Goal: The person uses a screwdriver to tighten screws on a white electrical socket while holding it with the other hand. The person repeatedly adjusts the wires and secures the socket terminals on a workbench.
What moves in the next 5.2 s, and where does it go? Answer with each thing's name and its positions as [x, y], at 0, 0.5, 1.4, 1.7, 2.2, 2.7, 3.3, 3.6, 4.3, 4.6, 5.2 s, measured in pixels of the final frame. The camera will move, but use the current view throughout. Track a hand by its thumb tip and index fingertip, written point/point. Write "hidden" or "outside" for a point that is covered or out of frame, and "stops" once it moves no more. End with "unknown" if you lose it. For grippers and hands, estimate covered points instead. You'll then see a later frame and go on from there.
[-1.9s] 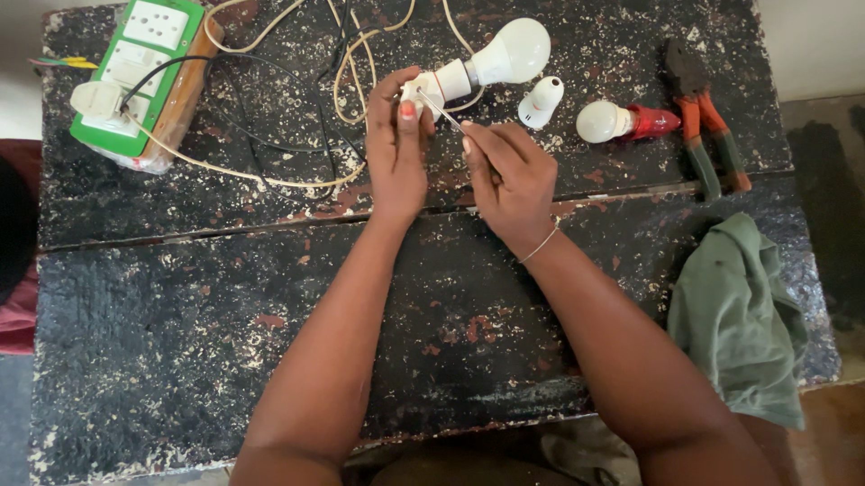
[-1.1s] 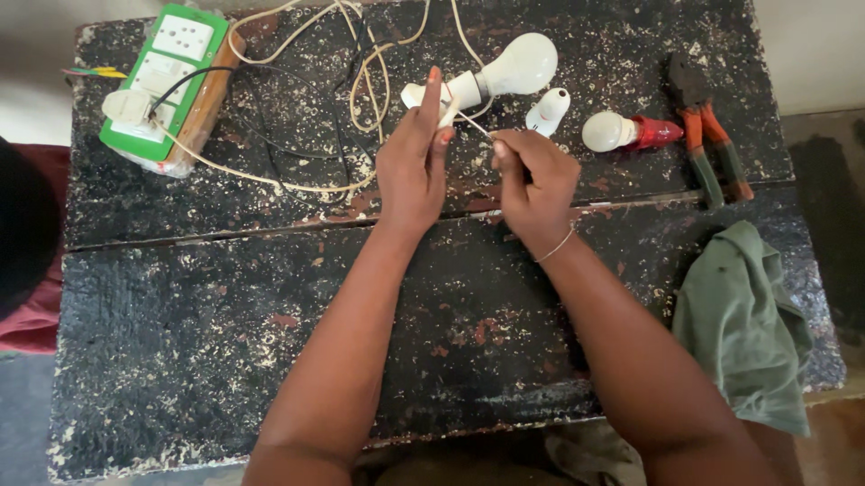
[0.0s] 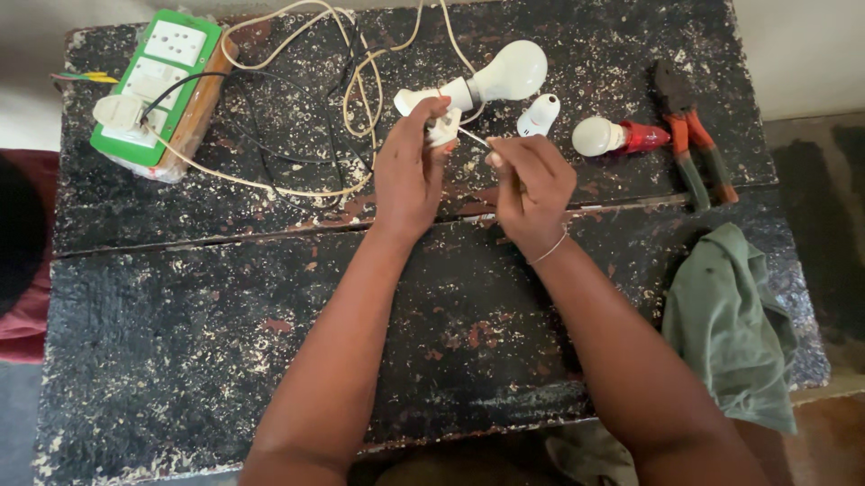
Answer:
white electrical socket: [443, 127] [440, 130] [442, 128] [430, 117] [420, 112] [420, 115] [422, 117] [423, 116] [425, 114] [433, 124] [438, 123]
green-handled screwdriver: [495, 150] [494, 150] [488, 151] [474, 137] [472, 138] [470, 144] [471, 148] [473, 145] [480, 145] [493, 138] [491, 148]
left hand: [447, 136]/[440, 97] [445, 140]/[435, 101] [449, 137]/[437, 100] [437, 126]/[405, 76] [418, 118]/[417, 91] [418, 117]/[415, 91] [421, 119]/[420, 95] [423, 118]/[422, 93] [428, 117]/[405, 66] [441, 129]/[431, 90] [444, 130]/[439, 97]
right hand: [498, 148]/[492, 138] [491, 149]/[498, 145] [489, 150]/[481, 132] [481, 153]/[467, 123] [472, 147]/[471, 127] [470, 149]/[472, 134] [471, 151]/[471, 138] [478, 150]/[474, 135] [466, 155]/[477, 134] [493, 142]/[495, 130] [488, 149]/[497, 140]

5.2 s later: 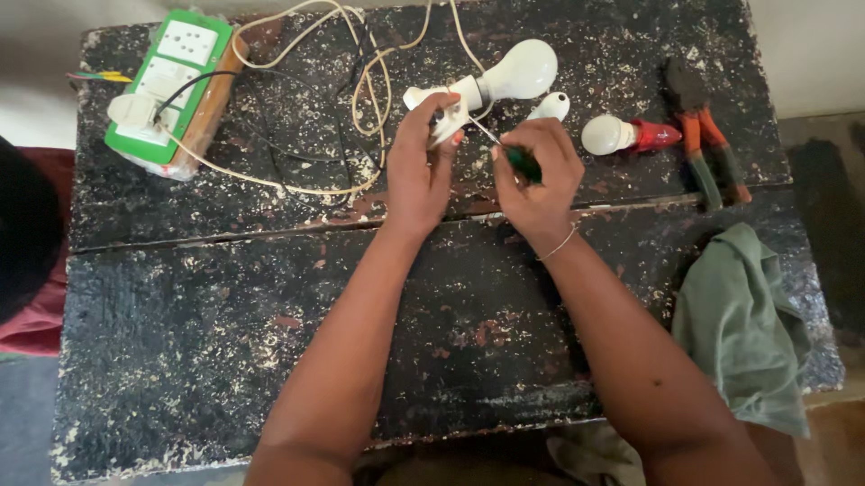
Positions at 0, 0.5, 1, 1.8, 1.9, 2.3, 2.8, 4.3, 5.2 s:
white electrical socket: [449, 121] [454, 121] [430, 109] [433, 109] [434, 110] [443, 111] [447, 114] [422, 113] [438, 110]
green-handled screwdriver: [503, 146] [502, 152] [479, 139] [482, 136] [483, 135] [492, 137] [499, 140] [487, 133] [497, 138]
left hand: [455, 128]/[450, 95] [464, 132]/[455, 98] [425, 110]/[430, 75] [432, 115]/[433, 87] [433, 111]/[434, 84] [440, 118]/[441, 81] [452, 122]/[443, 72] [419, 109]/[411, 90] [439, 115]/[436, 84]
right hand: [500, 147]/[509, 139] [502, 148]/[498, 142] [483, 152]/[477, 129] [483, 146]/[481, 128] [484, 146]/[480, 129] [496, 143]/[492, 131] [501, 142]/[497, 128] [491, 151]/[484, 126] [502, 146]/[499, 130]

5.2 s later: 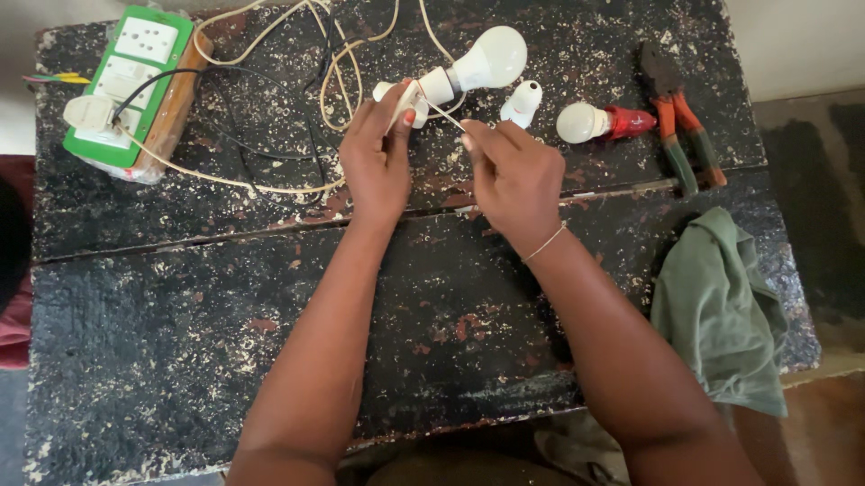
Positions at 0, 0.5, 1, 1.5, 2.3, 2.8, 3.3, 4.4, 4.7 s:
white electrical socket: [407, 105] [406, 104] [389, 102] [386, 103] [388, 103] [395, 104] [405, 111] stops
left hand: [409, 110]/[403, 79] [415, 114]/[402, 78] [387, 103]/[379, 91] [380, 101]/[377, 86] [384, 100]/[383, 84] [385, 112]/[383, 92] [394, 123]/[397, 102] [411, 125]/[409, 109] [407, 123]/[402, 101]
right hand: [472, 140]/[468, 123] [477, 116]/[461, 141] [463, 134]/[456, 109] [470, 142]/[455, 118] [479, 146]/[456, 117] [474, 137]/[471, 114] [495, 117]/[472, 139] [486, 116]/[483, 128] [470, 136]/[476, 132]

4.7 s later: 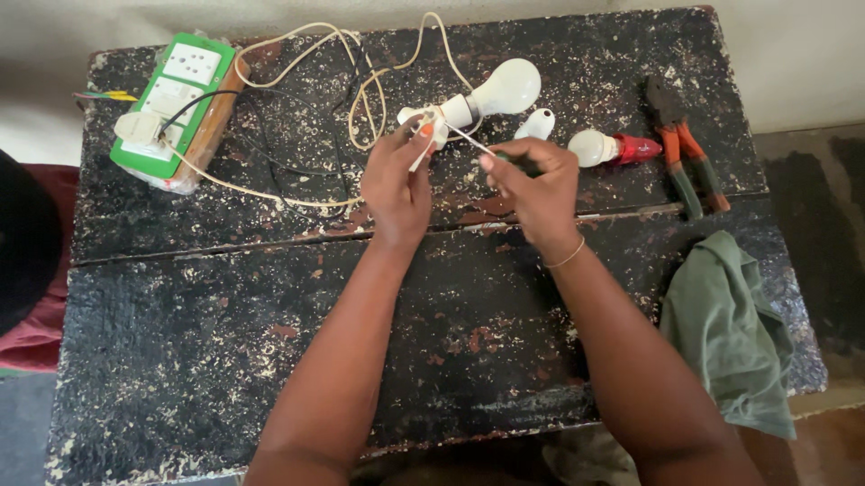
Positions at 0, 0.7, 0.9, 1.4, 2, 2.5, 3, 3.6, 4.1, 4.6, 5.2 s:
white electrical socket: [427, 136] [438, 137] [412, 130] [420, 151] [433, 162] [443, 154] [445, 146] stops
green-handled screwdriver: [493, 154] [488, 167] [462, 169] [475, 179] [482, 181] [487, 188] [475, 187] [485, 189] [490, 186] [480, 186] [483, 188]
left hand: [428, 146]/[426, 126] [440, 151]/[442, 133] [414, 136]/[410, 116] [415, 162]/[423, 144] [430, 177]/[405, 120] [452, 161]/[400, 106] [451, 157]/[430, 113] [450, 158]/[435, 115] stops
right hand: [485, 159]/[490, 155] [500, 138]/[478, 169] [455, 173]/[463, 178] [481, 156]/[475, 137] [460, 181]/[459, 160] [468, 167]/[470, 155] [475, 167]/[470, 159] [464, 171]/[468, 166] [467, 169]/[470, 164] [478, 167]/[475, 162] [468, 172]/[469, 165]

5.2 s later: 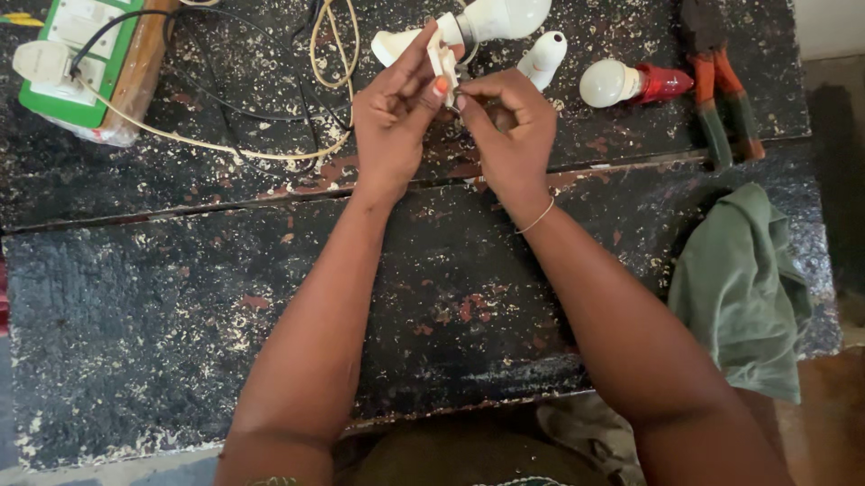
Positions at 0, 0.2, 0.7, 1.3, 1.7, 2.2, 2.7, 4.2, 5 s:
right hand: [464, 101]/[465, 92] [463, 99]/[464, 92] [461, 96]/[464, 92] [462, 99]/[466, 93] [468, 102]/[468, 93] [464, 98]/[467, 89] [461, 101]/[461, 95] [469, 101]/[472, 87] [467, 103]/[513, 64]

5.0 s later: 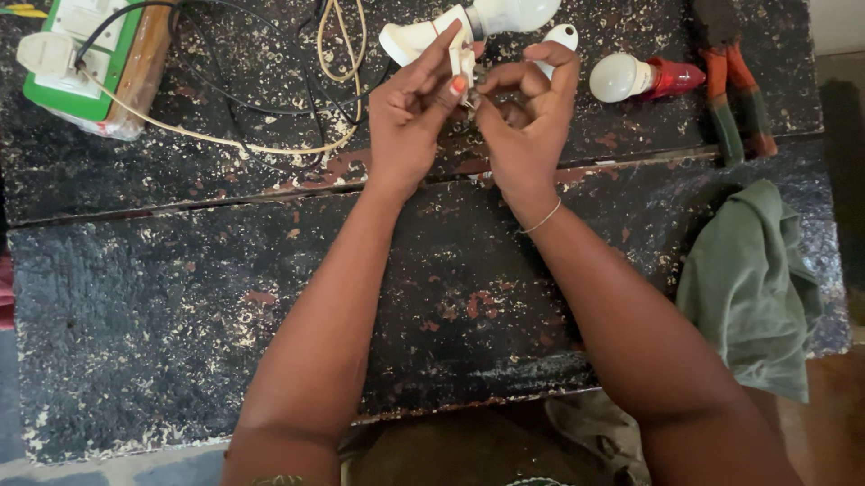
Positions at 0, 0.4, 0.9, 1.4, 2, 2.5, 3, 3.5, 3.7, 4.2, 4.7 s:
white electrical socket: [461, 62] [461, 60] [459, 60] [452, 57] [452, 57] [455, 64] [441, 59] [440, 72] [455, 83] [441, 81] [461, 85]
green-handled screwdriver: [491, 115] [491, 116] [493, 116] [500, 123] [501, 123] [495, 124] [497, 129] [509, 128] [489, 127] [493, 124] hidden
left hand: [464, 83]/[452, 24] [463, 80]/[449, 22] [460, 81]/[447, 23] [455, 76]/[441, 16] [453, 79]/[440, 21] [457, 82]/[445, 26] [443, 67]/[419, 6] [441, 59]/[422, 49] [473, 90]/[462, 48] [456, 82]/[440, 66] [463, 88]/[454, 65]
right hand: [478, 96]/[528, 56] [486, 92]/[538, 55] [476, 91]/[532, 49] [474, 101]/[479, 82] [481, 94]/[478, 83] [470, 103]/[474, 92] [472, 104]/[474, 77] [465, 100]/[474, 70] [488, 87]/[489, 60] [478, 104]/[479, 84] [479, 90]/[490, 47]

